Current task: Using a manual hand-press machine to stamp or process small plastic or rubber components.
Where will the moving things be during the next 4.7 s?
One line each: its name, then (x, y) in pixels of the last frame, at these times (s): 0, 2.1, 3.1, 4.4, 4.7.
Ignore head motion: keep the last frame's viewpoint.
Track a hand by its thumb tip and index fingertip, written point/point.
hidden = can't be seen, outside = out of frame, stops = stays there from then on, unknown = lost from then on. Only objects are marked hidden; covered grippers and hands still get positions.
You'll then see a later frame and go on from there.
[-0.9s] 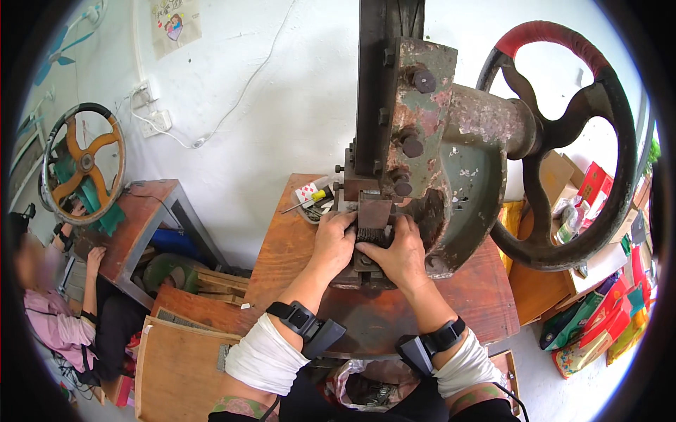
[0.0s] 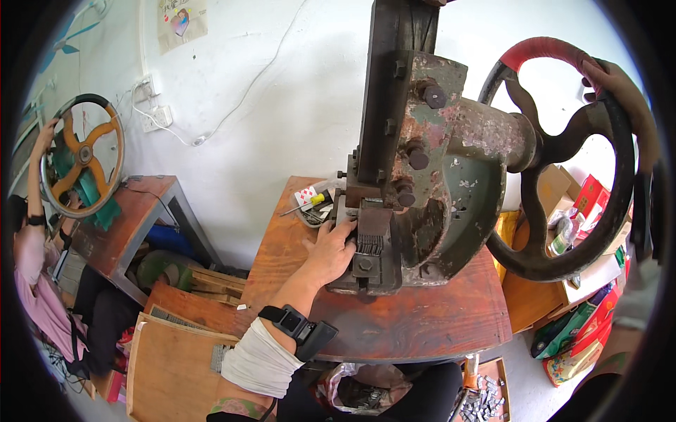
black press handwheel with red grip: (558, 150) (539, 156) stops
bundle of grey metal strips: (369, 245) (270, 295) (346, 330) (327, 363) (351, 391)
left hand: (349, 244)/(352, 224) (277, 304)/(265, 290) (341, 349)/(321, 304) (308, 344)/(343, 352) (343, 378)/(350, 384)
right hand: (587, 64)/(585, 65) (547, 297)/(543, 291) (366, 341)/(363, 311) (398, 338)/(403, 322) (396, 335)/(400, 322)

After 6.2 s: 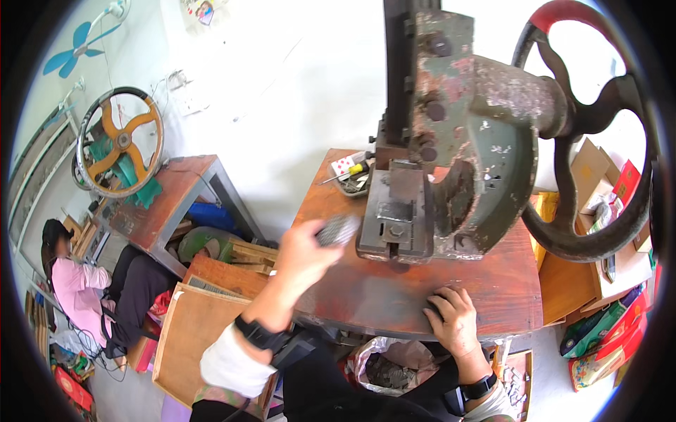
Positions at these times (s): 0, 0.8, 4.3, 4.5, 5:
bundle of grey metal strips: (337, 231) (401, 207) (329, 241) (356, 285) (345, 287)
left hand: (338, 249)/(331, 232) (381, 200)/(393, 189) (337, 259)/(325, 243) (355, 300)/(348, 272) (354, 307)/(332, 258)
right hand: (430, 311)/(434, 300) (400, 231)/(422, 200) unknown

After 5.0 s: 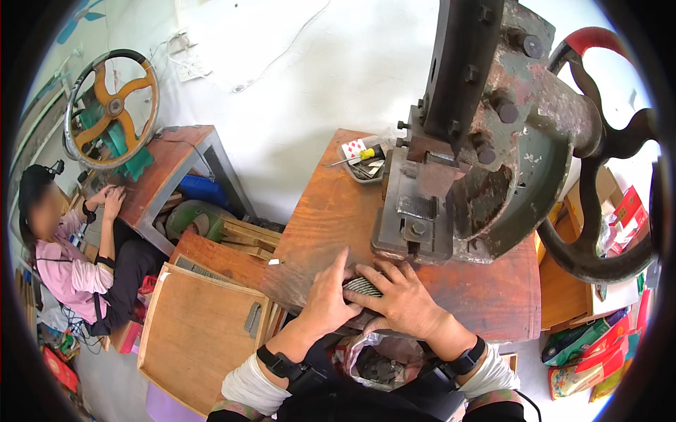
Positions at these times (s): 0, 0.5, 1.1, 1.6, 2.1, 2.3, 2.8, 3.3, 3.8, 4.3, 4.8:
bundle of grey metal strips: (362, 287) (382, 284) (376, 286) (342, 320) hidden hidden hidden hidden hidden hidden hidden
small bundle of grey metal strips: (252, 319) (252, 319) (252, 319) (252, 319) (255, 316) (258, 315) (257, 322) (259, 317) (237, 324) (233, 317) (252, 299)
left hand: (361, 303)/(343, 249) (384, 298)/(376, 267) (376, 298)/(369, 274) (319, 312)/(353, 313) (261, 319)/(251, 309) (259, 320)/(254, 312) (257, 320)/(258, 316) (259, 324)/(260, 322) (242, 328)/(233, 323) (239, 325)/(233, 321) (264, 302)/(264, 290)
right hand: (369, 331)/(350, 291) (397, 303)/(401, 272) (389, 319)/(404, 273) (402, 311)/(413, 286) (407, 310)/(413, 290) (411, 309)/(416, 289) (415, 306)/(420, 287) (416, 305)/(420, 288) (418, 305)/(421, 287) (418, 304)/(421, 286) (395, 320)/(393, 301)

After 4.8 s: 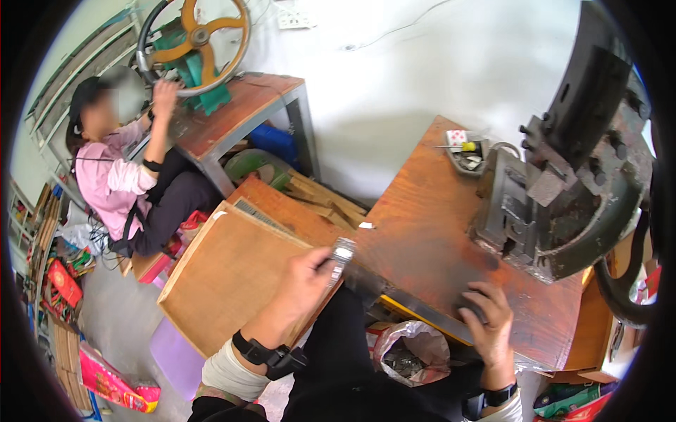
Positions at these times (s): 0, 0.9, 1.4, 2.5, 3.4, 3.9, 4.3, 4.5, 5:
small bundle of grey metal strips: (339, 260) (448, 273) (451, 274) (442, 271) (445, 270) (447, 277) (444, 282) (444, 283) (459, 292)
shallow wooden tray: (243, 280) (243, 280) (243, 280) (248, 292) (248, 254) (302, 192) (316, 183) hidden hidden
left hand: (338, 266)/(340, 253) (275, 251)/(273, 247) (285, 242)/(283, 240) (197, 322)/(176, 323) (198, 291)/(192, 280) (272, 195)/(267, 195) (287, 182)/(282, 184) (288, 184)/(277, 177) (441, 299)/(453, 279)
right hand: (464, 314)/(470, 294) (462, 284)/(465, 267) (464, 285)/(467, 270) (456, 284)/(460, 267) (459, 282)/(461, 265) (458, 289)/(462, 269) (450, 294)/(460, 265) (450, 295)/(460, 265) (457, 301)/(466, 273)

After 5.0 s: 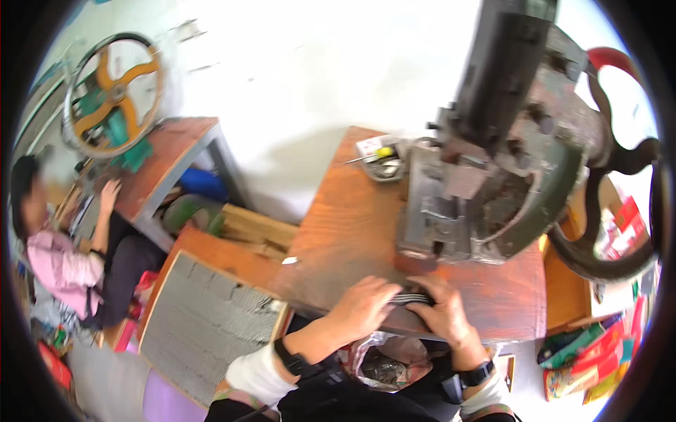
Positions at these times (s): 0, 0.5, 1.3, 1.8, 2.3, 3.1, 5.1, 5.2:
small bundle of grey metal strips: (410, 299) (412, 295) (415, 294) (429, 286) (429, 289) (441, 273) stops
left hand: (392, 310)/(398, 289) (219, 305)/(205, 295) (209, 273)/(192, 265) (225, 265)/(204, 259) (226, 266)/(206, 260) (263, 388)/(232, 375) (159, 350)/(155, 344) (159, 349)/(156, 344)
right hand: (410, 308)/(411, 280) (422, 301)/(420, 286) (425, 302)/(423, 286) (438, 293)/(433, 279) (438, 295)/(436, 280) (449, 277)/(447, 266) (456, 280)/(452, 265) (455, 281)/(452, 266)

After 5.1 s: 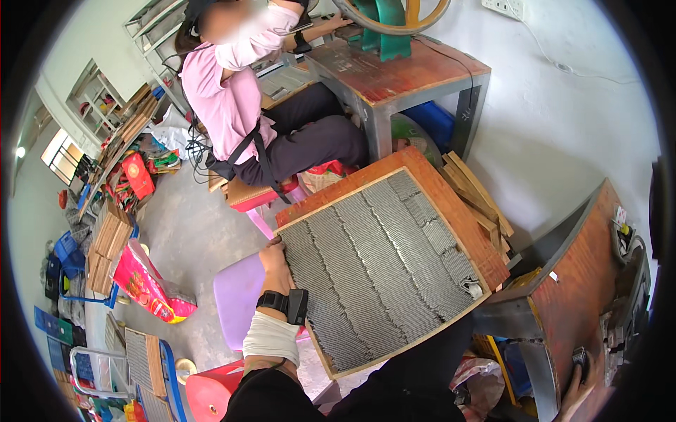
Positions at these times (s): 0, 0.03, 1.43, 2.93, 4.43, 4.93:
left hand: (283, 243)/(283, 235) (284, 243)/(283, 235) (282, 241)/(278, 240) (279, 235)/(277, 232) (280, 230)/(280, 222) (278, 228)/(282, 219)

